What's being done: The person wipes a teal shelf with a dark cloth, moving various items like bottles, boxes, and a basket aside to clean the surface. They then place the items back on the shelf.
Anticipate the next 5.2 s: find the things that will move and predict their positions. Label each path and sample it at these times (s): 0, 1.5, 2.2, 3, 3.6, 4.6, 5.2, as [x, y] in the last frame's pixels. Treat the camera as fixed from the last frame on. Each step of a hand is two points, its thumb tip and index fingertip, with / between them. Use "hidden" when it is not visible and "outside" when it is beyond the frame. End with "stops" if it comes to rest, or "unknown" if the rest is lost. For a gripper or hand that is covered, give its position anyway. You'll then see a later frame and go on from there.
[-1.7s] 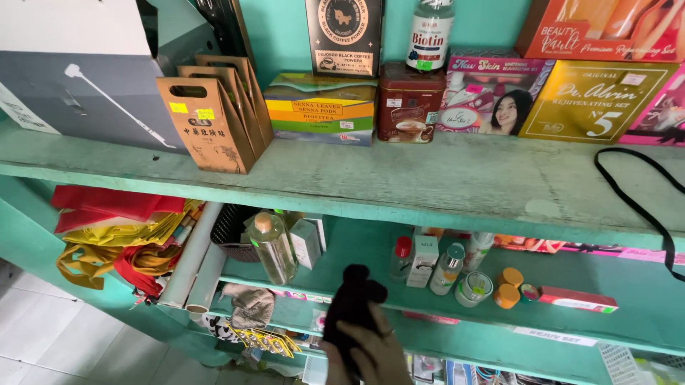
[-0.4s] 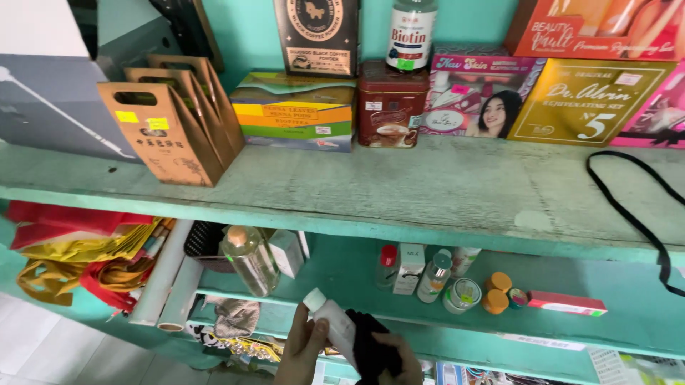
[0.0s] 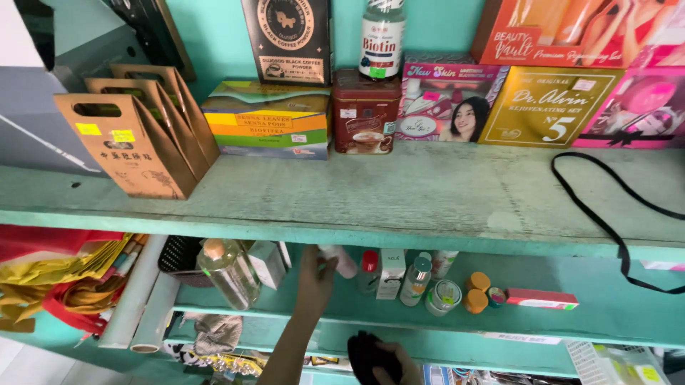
dark purple cloth: [370, 357] hidden [331, 353] [290, 363] [304, 380] [297, 284] [276, 317]
small pale pink bottle with white cap: [340, 260] [364, 253] stops
pale mint carton: [268, 262] [299, 275] [286, 364] outside [290, 363] outside outside
left hand: [334, 260]/[321, 244] [305, 285]/[288, 256] [276, 363]/[263, 307] [239, 381]/[269, 334] [260, 358]/[299, 330] outside outside

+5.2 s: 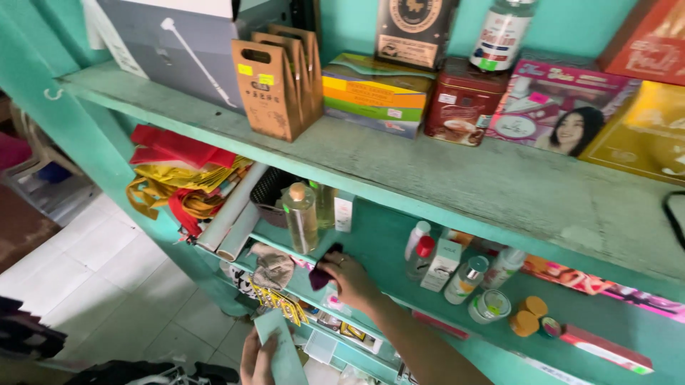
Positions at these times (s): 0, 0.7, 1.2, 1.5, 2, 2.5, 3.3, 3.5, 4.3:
dark purple cloth: [323, 269] hidden hidden hidden [372, 292] [376, 311] [328, 316] [339, 349] [356, 348]
pale mint carton: [280, 348] [397, 221] [411, 225] stops
pale mint and white carton: [344, 212] [344, 212] [341, 205] [342, 221] [344, 255] [348, 305] [325, 303] [320, 302] [327, 314]
left hand: [274, 338]/[270, 319] [406, 221]/[400, 208] [369, 205]/[373, 188] [354, 202]/[355, 180] [379, 304]/[376, 268] [365, 329]/[348, 294] [311, 295]/[355, 277] [298, 282]/[332, 274] [288, 287]/[323, 279]

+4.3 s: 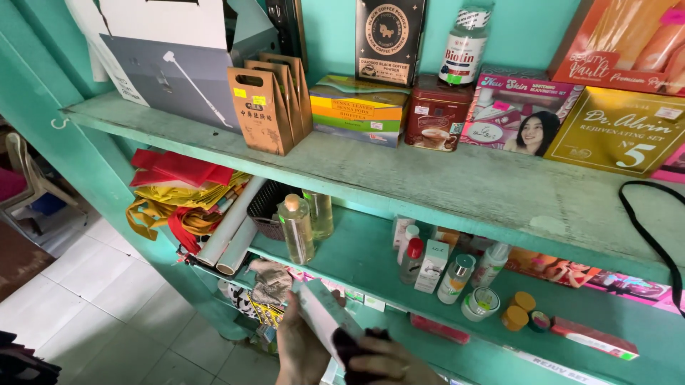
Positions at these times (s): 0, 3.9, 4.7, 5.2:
dark purple cloth: [355, 351] hidden [359, 274] [325, 333]
pale mint and white carton: [326, 319] [388, 250] stops
clear bottle of yellow liquid: [296, 229] [300, 234] [342, 327] [312, 290]
left hand: [288, 294]/[321, 286] [315, 245]/[283, 230] [326, 326]/[335, 307] [296, 317]/[327, 299]

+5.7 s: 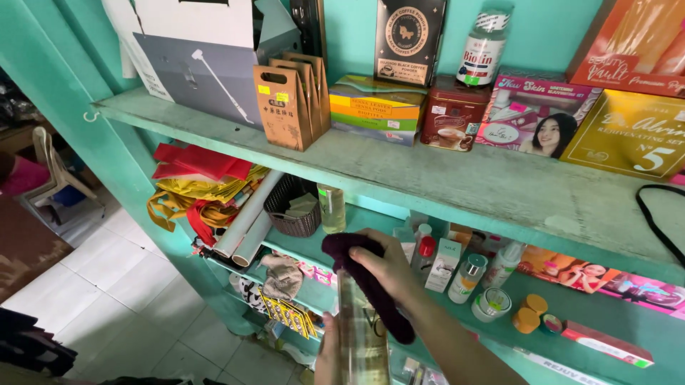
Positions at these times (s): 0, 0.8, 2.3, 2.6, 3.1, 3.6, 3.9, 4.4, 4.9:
dark purple cloth: [362, 273] [345, 293] [403, 293] [351, 224] [326, 247] [290, 244] [287, 265] [325, 303] [367, 328]
clear bottle of yellow liquid: [362, 326] [325, 259] [384, 219] stops
clear bottle of yellow liquid: [333, 209] [333, 209] [341, 202] [332, 224] [311, 275] [277, 240] [310, 307] [308, 263] [334, 270]
left hand: [326, 317]/[360, 307] [307, 251]/[344, 252] [350, 198]/[319, 188] [356, 232]/[338, 215] [323, 264]/[298, 231] [251, 269]/[284, 250] [262, 278]/[289, 261] [284, 266]/[324, 259] [339, 272]/[322, 252]
right hand: [352, 255]/[347, 247] [368, 317]/[348, 298] [408, 309]/[402, 279] [351, 246]/[355, 212] [303, 223]/[314, 206] [282, 274]/[274, 251] [280, 267]/[267, 240] [326, 330]/[322, 304] [371, 289]/[347, 293]

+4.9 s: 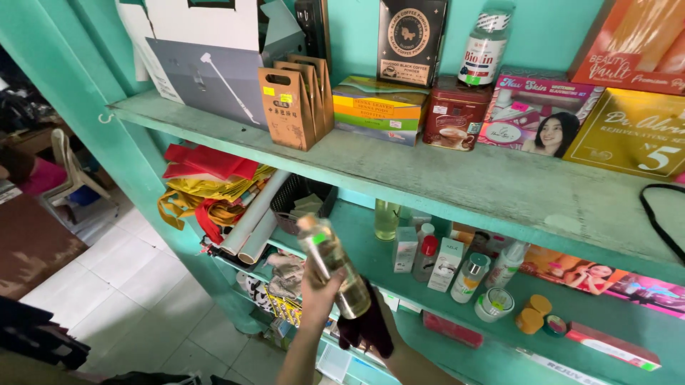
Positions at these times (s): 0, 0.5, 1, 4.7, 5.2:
dark purple cloth: [366, 324] [351, 331] [341, 286] [307, 204] [291, 242]
clear bottle of yellow liquid: [335, 267] [375, 232] [379, 227] stops
left hand: [339, 269]/[324, 249] [386, 249]/[369, 219] [305, 199]/[267, 220] unknown
right hand: [370, 286]/[347, 290] [350, 327]/[349, 329] [339, 284]/[341, 281] [297, 201]/[298, 185] [294, 248]/[283, 241]

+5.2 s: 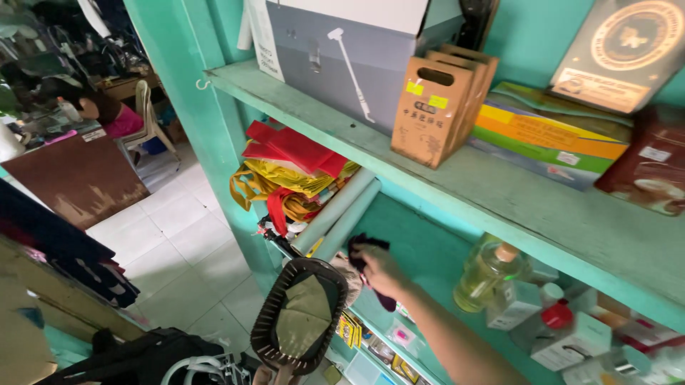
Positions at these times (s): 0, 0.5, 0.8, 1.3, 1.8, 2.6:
dark purple cloth: [366, 260] [410, 270] [396, 302] [393, 295] [388, 297] [374, 328]
dark woven plastic basket: hidden [317, 307] [392, 245] [408, 233] stops
long whitish roll: [333, 212] [333, 212] [333, 212] [333, 212] [330, 207] [338, 241]
right hand: [367, 267]/[357, 257] [403, 291]/[399, 272] [399, 309]/[391, 296] [399, 311]/[390, 301] [399, 309]/[389, 302] [399, 315]/[391, 288]

